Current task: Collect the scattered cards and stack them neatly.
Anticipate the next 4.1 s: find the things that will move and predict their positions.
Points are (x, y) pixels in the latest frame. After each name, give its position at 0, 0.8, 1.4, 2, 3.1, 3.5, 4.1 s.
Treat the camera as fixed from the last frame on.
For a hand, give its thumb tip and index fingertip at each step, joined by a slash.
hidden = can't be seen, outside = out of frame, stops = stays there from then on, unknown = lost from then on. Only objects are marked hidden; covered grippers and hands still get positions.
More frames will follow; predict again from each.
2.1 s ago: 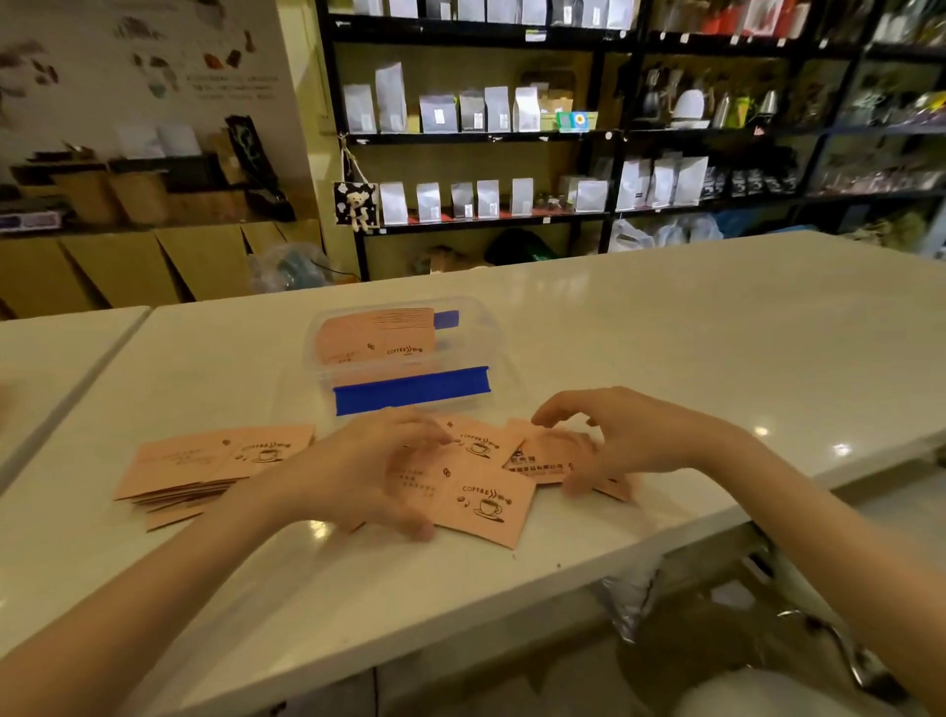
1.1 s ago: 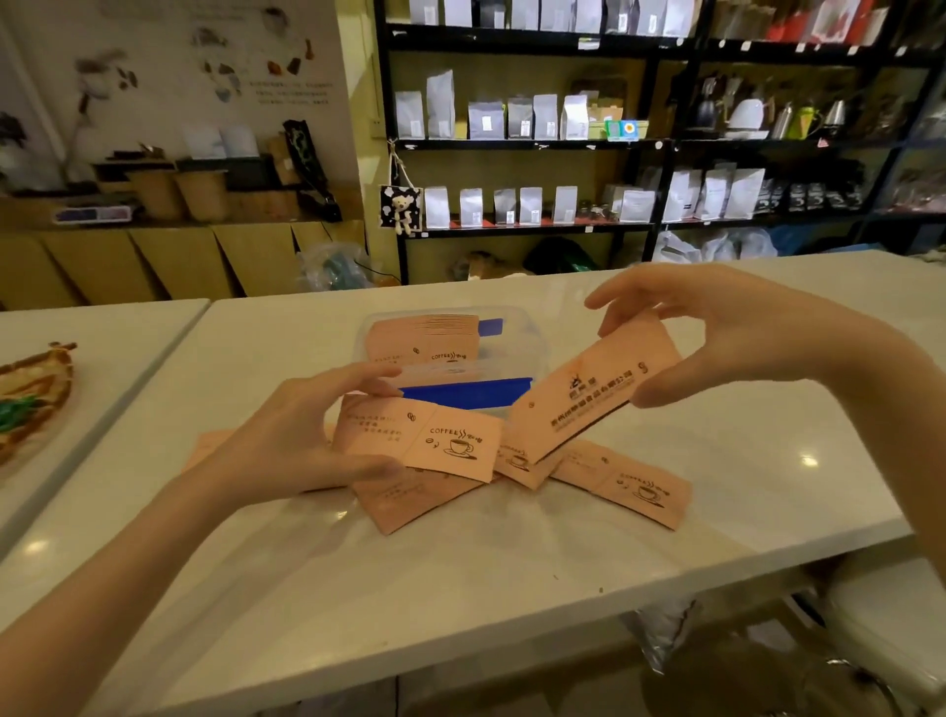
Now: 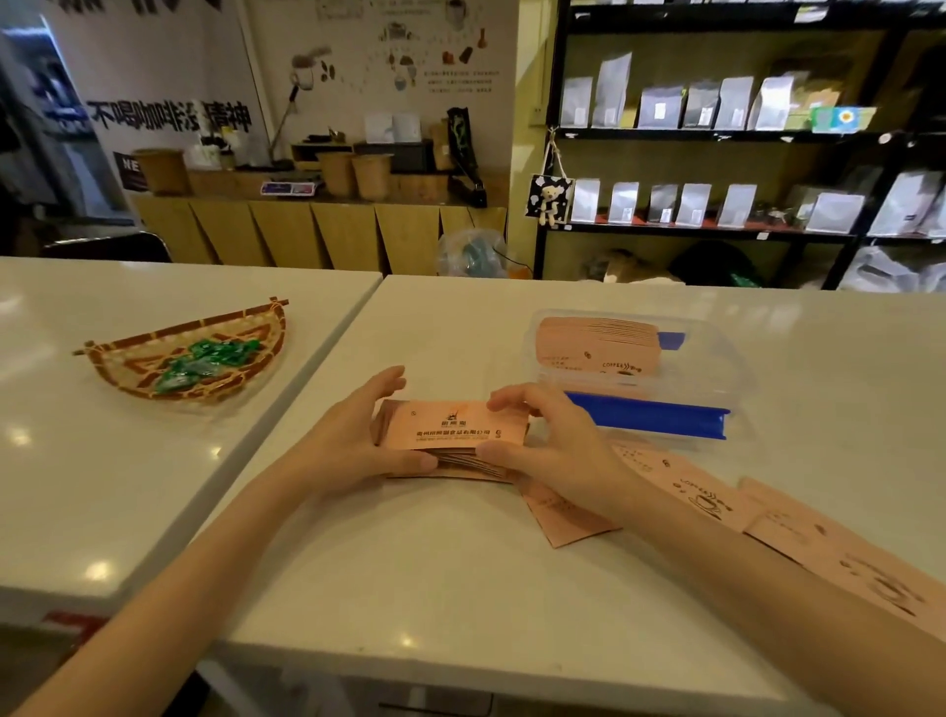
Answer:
brown card with coffee cup print: (569, 519) (616, 507) (623, 508) (488, 409) hidden hidden hidden
brown card with coffee cup print: (687, 485) (672, 480) (693, 468) (541, 350) (460, 425) stops
left hand: (440, 462)/(413, 367) (663, 554)/(637, 443) (636, 542)/(614, 435) (486, 441)/(461, 314) (628, 453)/(638, 379) (847, 583)/(852, 441) (803, 570)/(805, 470)
right hand: (477, 443)/(481, 399) (665, 518)/(685, 473) (705, 507)/(712, 452) (554, 389)/(561, 323) (602, 441)/(584, 378) (828, 543)/(818, 450) (890, 617)/(874, 531)

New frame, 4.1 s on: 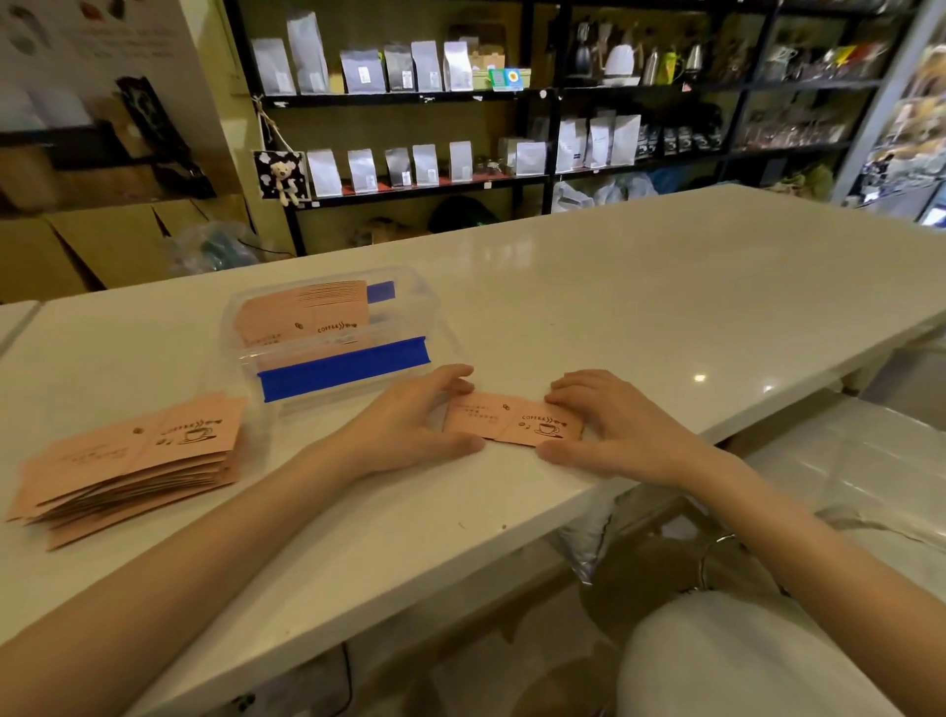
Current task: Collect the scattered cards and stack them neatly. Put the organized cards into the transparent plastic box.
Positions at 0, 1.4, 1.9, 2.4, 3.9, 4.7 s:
brown card with coffee cup print: (513, 420) (141, 394) (118, 456) (153, 469) hidden hidden
stack of brown cards: (133, 475) (133, 475) (133, 475) (152, 480) (269, 427) (292, 434)
left hand: (489, 441)/(482, 365) (99, 428)/(78, 365) (23, 468)/(56, 424) (98, 473)/(128, 440) (251, 463)/(256, 392) (261, 493)/(227, 383)
right hand: (536, 448)/(533, 392) (163, 406)/(161, 355) (121, 442)/(132, 409) (120, 458)/(127, 421) (284, 454)/(260, 384) (334, 468)/(330, 361)

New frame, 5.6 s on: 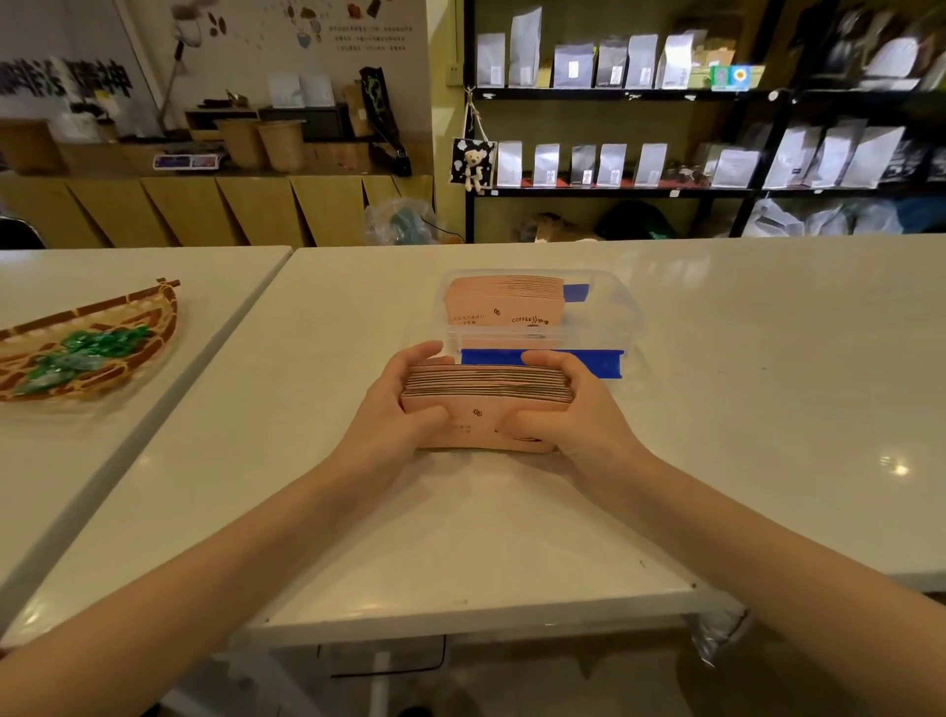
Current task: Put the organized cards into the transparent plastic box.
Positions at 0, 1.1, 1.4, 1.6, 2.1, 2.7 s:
stack of brown cards: (486, 405) (509, 284) (511, 291) (515, 314) (509, 323) (511, 324)
left hand: (447, 418)/(448, 342) (469, 290)/(477, 262) (474, 294)/(479, 265) (478, 322)/(480, 296) (476, 326)/(480, 299) (464, 315)/(470, 288)
right hand: (497, 427)/(517, 353) (547, 282)/(533, 258) (539, 286)/(529, 262) (540, 317)/(530, 292) (530, 327)/(523, 299) (528, 259)/(550, 275)

